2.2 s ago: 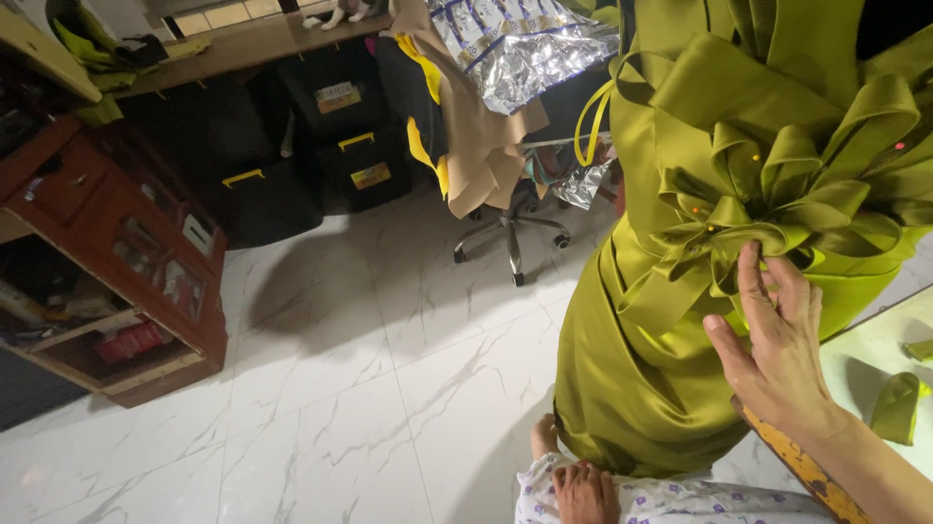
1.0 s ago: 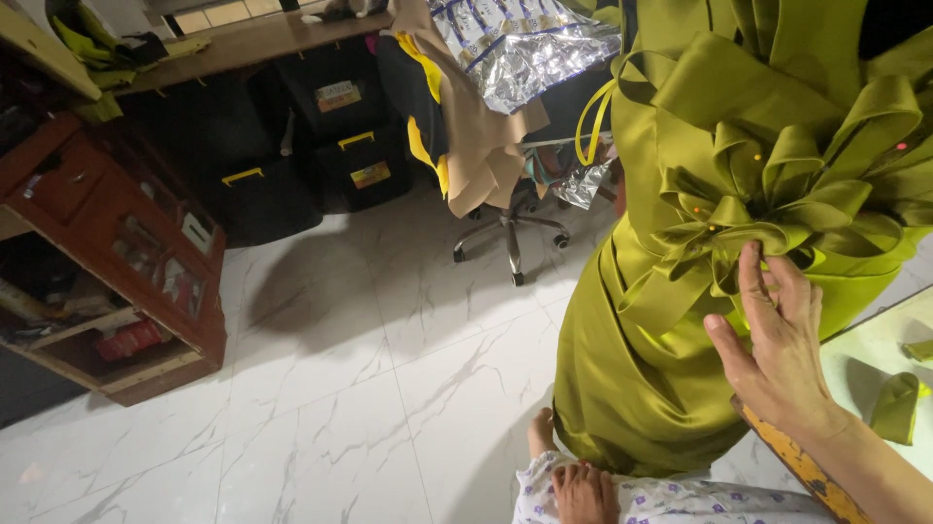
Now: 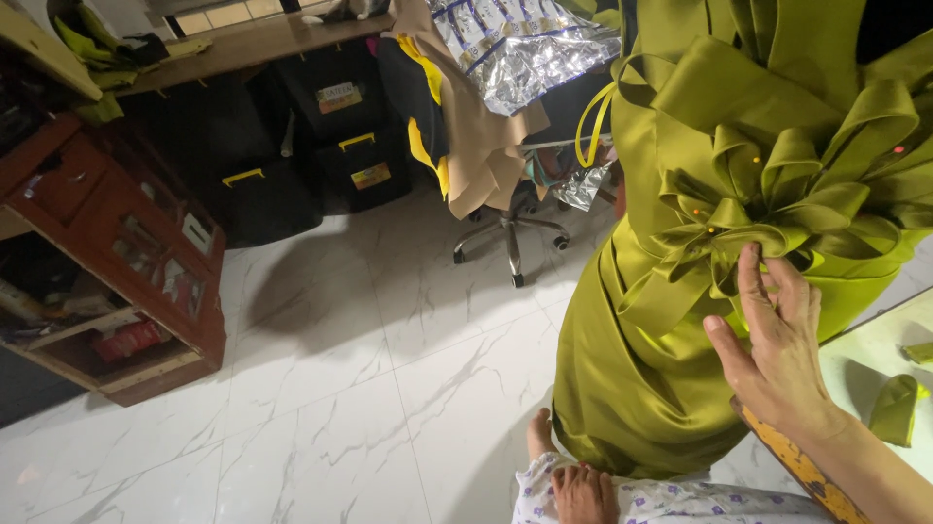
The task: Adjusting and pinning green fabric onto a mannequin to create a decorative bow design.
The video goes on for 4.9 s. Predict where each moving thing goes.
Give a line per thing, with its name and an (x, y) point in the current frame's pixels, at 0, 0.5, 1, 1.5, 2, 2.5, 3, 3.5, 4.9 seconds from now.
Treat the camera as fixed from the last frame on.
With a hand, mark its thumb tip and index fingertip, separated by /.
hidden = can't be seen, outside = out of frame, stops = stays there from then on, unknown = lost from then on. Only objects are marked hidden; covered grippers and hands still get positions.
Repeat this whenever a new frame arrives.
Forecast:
green satin looped bow: (765, 214) (765, 211) (765, 210) (762, 215) (762, 213) (761, 210) (760, 208) (757, 209) (654, 185)
right hand: (711, 320)/(748, 252) (710, 322)/(746, 252) (713, 320)/(746, 250) (675, 368)/(658, 334) (706, 327)/(748, 255) (709, 318)/(747, 244) stops

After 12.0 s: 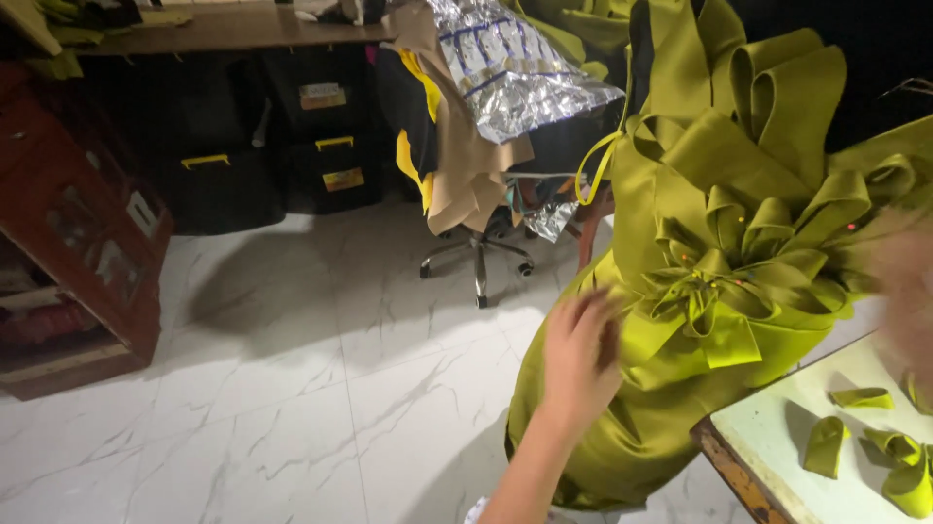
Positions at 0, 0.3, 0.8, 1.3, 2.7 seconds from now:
green satin looped bow: (736, 265) (756, 262) (754, 257) (749, 256) (739, 263)
left hand: (610, 331)/(622, 311) (693, 260)/(743, 220) (700, 229)/(757, 206) (698, 234)/(750, 206) (600, 287)/(626, 271)
right hand: (829, 348)/(846, 310) (717, 336)/(714, 289) (713, 323)/(717, 272) (709, 312)/(726, 259) (705, 319)/(716, 262)

